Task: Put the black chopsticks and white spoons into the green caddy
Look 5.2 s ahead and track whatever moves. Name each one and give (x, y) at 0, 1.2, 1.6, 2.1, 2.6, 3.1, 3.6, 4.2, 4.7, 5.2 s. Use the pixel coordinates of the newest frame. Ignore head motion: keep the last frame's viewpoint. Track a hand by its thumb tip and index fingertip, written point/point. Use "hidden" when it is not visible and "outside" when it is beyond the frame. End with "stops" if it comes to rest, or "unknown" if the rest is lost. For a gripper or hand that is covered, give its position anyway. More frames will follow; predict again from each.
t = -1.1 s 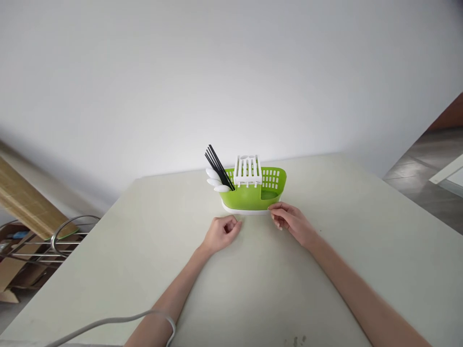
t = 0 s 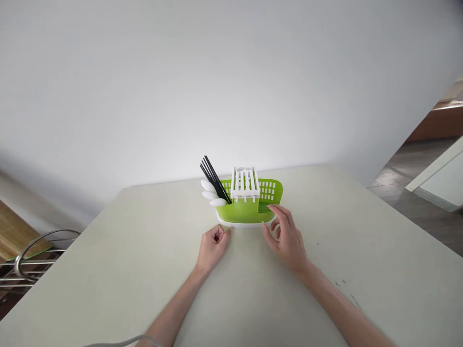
green caddy with white rack: (248, 206) (262, 199) (279, 197) stops
bunch of black chopsticks: (215, 179) (232, 172) (249, 167) stops
left hand: (229, 229)/(218, 241) (213, 240)/(202, 251) (198, 245)/(186, 255) (197, 246)/(186, 256) (202, 254)/(192, 263) stops
right hand: (266, 226)/(267, 210) (271, 212)/(283, 207) (288, 209)/(302, 204) (290, 224)/(297, 215) (286, 232)/(283, 236) (285, 233)/(281, 237) (285, 234)/(282, 237) (285, 234)/(282, 238) (284, 235)/(281, 237) (285, 234)/(282, 234)

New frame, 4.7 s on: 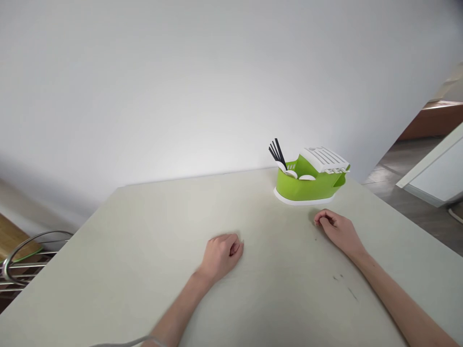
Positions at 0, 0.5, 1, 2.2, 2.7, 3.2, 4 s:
green caddy with white rack: (310, 182) (310, 182) (310, 182) (284, 197) (257, 232) (256, 244) (261, 244)
bunch of black chopsticks: (279, 154) (279, 154) (279, 154) (250, 167) (216, 199) (211, 218) (214, 215)
left hand: (239, 243)/(230, 252) (238, 244)/(231, 254) (239, 244)/(231, 254) (235, 234)/(227, 244) (209, 220)/(211, 221) (203, 219)/(215, 215) (216, 193)/(221, 213)
right hand: (322, 221)/(317, 224) (322, 220)/(317, 221) (325, 214)/(337, 190) (296, 216)/(299, 210) (280, 258)/(272, 254) (291, 267)/(283, 264) (319, 282)/(313, 280)

